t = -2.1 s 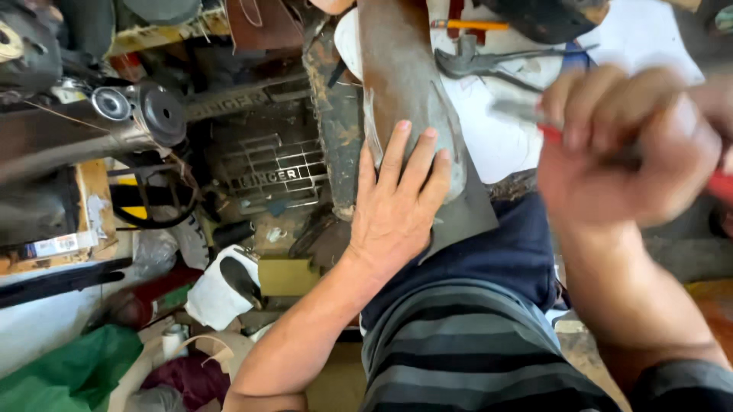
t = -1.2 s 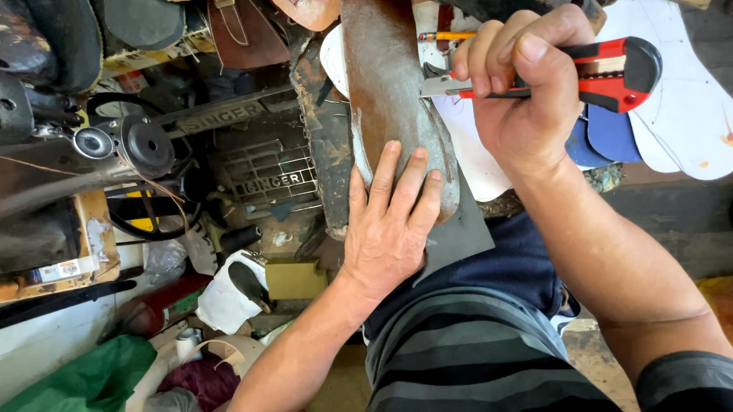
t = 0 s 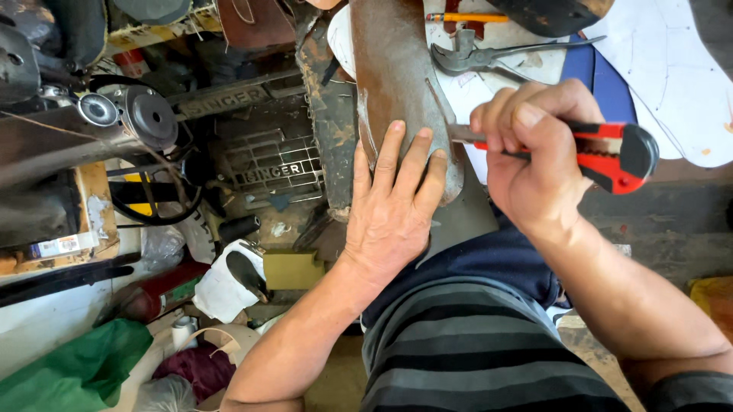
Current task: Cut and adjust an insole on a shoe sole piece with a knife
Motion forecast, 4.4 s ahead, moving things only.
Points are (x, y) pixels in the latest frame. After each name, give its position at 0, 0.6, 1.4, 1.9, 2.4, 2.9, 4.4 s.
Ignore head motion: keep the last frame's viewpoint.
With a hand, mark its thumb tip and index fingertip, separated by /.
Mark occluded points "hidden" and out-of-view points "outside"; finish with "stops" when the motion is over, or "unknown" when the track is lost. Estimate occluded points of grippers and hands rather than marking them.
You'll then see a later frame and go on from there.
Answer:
red and black utility knife: (561, 147) (571, 106) (543, 101) (520, 120) (492, 169) (685, 150) (567, 112)
brown leather insole: (401, 86) (397, 87) (392, 79) (383, 96) (410, 114) (405, 138) (412, 127)
left hand: (421, 182)/(438, 156) (425, 183)/(439, 158) (415, 206)/(439, 169) (351, 193)/(302, 120) (384, 180)/(392, 131) (393, 158)/(386, 129) (418, 140)/(359, 98)
right hand: (524, 113)/(530, 136) (507, 87)/(531, 113) (483, 116)/(484, 116) (453, 168)/(457, 142) (475, 185)/(519, 203) (673, 108)/(695, 95) (580, 67)/(559, 101)

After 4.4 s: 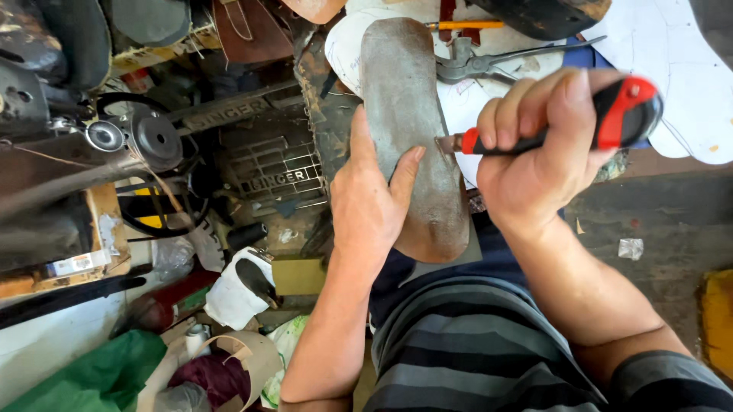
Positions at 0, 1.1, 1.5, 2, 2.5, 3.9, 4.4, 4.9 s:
red and black utility knife: (561, 124) (504, 156) (519, 147) (517, 134) (543, 137) hidden hidden hidden
brown leather insole: (410, 137) (384, 121) (406, 114) (414, 92) (435, 108) outside (401, 19) (401, 19)
brown leather insole: hidden hidden hidden hidden outside outside outside (421, 81)
left hand: (416, 150)/(356, 111) (364, 167)/(314, 106) (373, 192)/(385, 145) (385, 176)/(395, 135) (401, 164)/(401, 125) (334, 8)/outside (414, 144)/(396, 90) (486, 245)/(454, 164)
right hand: (571, 80)/(553, 113) (459, 184)/(454, 164) (478, 171)/(472, 163) (484, 155)/(480, 147) (491, 145)/(489, 141) outside unknown

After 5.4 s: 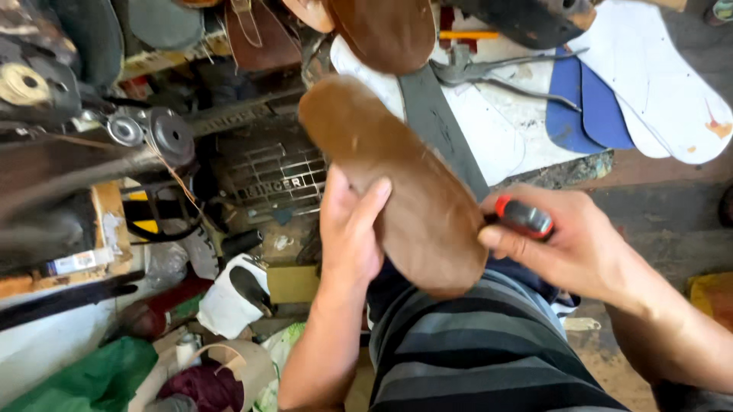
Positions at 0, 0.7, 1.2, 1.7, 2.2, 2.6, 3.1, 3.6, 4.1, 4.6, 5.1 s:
red and black utility knife: (521, 217) (522, 209) (522, 206) (680, 153) (689, 112) (600, 58) (568, 60) (568, 81) (563, 119) (561, 135) (560, 144)
brown leather insole: (399, 185) (406, 128) (409, 119) stops
dark grey rubber strip: (441, 132) (481, 195) (484, 200) (492, 207) stops
left hand: (385, 185)/(371, 151) (406, 130)/(365, 74) (408, 128)/(350, 80) (443, 289)/(469, 199) (419, 216)/(464, 171) (414, 218)/(454, 158) (418, 205)/(452, 157) (410, 192)/(449, 158) (419, 172)/(449, 157) (421, 181)/(448, 158) (418, 184)/(449, 159)
right hand: (485, 241)/(484, 223) (492, 224)/(491, 196) (490, 221)/(488, 194) (661, 156)/(657, 99) outside/(649, 115) (616, 4)/(583, 57) (579, 16)/(553, 68) (563, 38)/(539, 81) (555, 85)/(551, 111) (546, 108)/(540, 131) (552, 124)/(547, 140)

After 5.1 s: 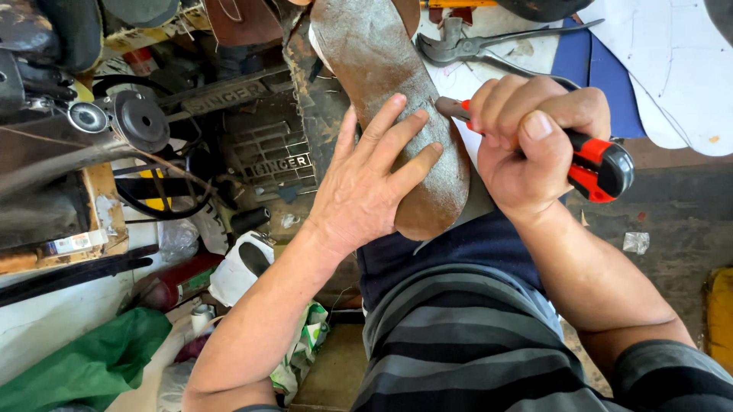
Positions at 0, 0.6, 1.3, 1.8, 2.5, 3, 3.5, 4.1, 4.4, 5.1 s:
red and black utility knife: (544, 140) (549, 155) (554, 176) (561, 199) (554, 234) (557, 250) (598, 148) (575, 237) (641, 181) (566, 86)
left hand: (404, 173)/(435, 147) (402, 176)/(435, 148) (400, 176)/(436, 148) (402, 176)/(437, 148) (410, 177)/(439, 149) (410, 180)/(439, 149) (406, 179)/(438, 149) (405, 185)/(439, 149) (410, 192)/(441, 149) (416, 178)/(439, 150)
right hand: (534, 117)/(532, 133) (544, 131)/(546, 144) (551, 150)/(555, 164) (559, 173)/(566, 187) (555, 211)/(560, 224) (554, 231)/(558, 242) (560, 101)/(587, 139) (574, 196)/(574, 218) (675, 157)/(630, 182) (571, 44)/(573, 69)

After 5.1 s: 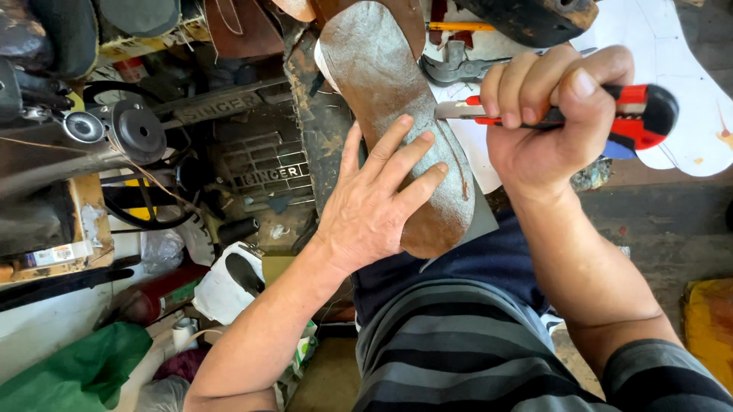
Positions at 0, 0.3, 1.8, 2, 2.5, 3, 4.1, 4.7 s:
red and black utility knife: (567, 112) (548, 142) (583, 207) (601, 215) (512, 161) (591, 179) (552, 203) (721, 169)
brown leather insole: (399, 126) (401, 119) (405, 122) (406, 121) (401, 134) (437, 153) (424, 173) (473, 267)
left hand: (416, 193)/(440, 167) (413, 192)/(441, 164) (421, 199)/(446, 167) (408, 202)/(445, 167) (414, 213)/(445, 199) (293, 189)/(288, 152) (407, 230)/(416, 178) (343, 308)/(369, 233)
right hand: (573, 74)/(574, 96) (543, 113)/(546, 131) (559, 155)/(567, 180) (604, 184)/(584, 199) (455, 183)/(453, 171) (506, 195)/(497, 183) (493, 206)/(482, 193) (648, 192)/(617, 144)

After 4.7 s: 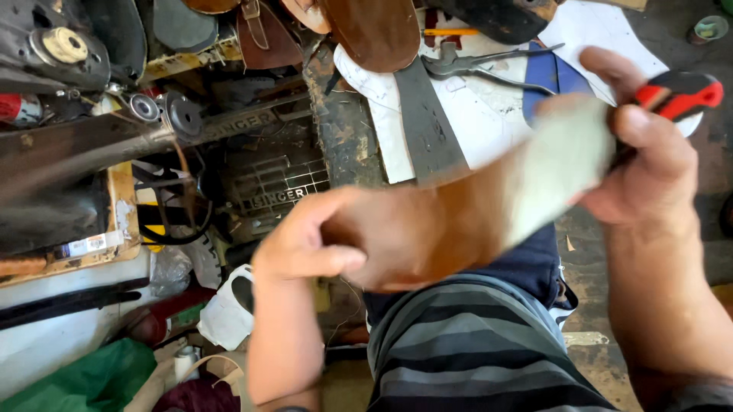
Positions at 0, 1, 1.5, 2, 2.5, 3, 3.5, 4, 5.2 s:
red and black utility knife: (664, 105) (500, 223) (502, 225) (572, 58) (521, 48) (518, 51) (513, 77) (519, 95) (531, 148)
brown leather insole: (475, 212) (427, 169) (423, 175) (422, 174) (422, 175) (422, 175) (424, 174) (426, 177) (430, 178)
left hand: (362, 255)/(382, 194) (362, 111)/(396, 98) (388, 186)/(431, 152) (383, 182)/(421, 134) (395, 175)/(420, 138) (397, 177)/(421, 138) (390, 173)/(424, 133) (400, 166)/(427, 135) (407, 169)/(429, 137)
right hand: (612, 130)/(584, 102) (458, 237)/(463, 204) (465, 240)/(464, 207) (611, 5)/(577, 59) (521, 13)/(513, 58) (513, 17)/(508, 63) (488, 63)/(492, 47) (492, 77)/(498, 68) (509, 126)/(517, 123)

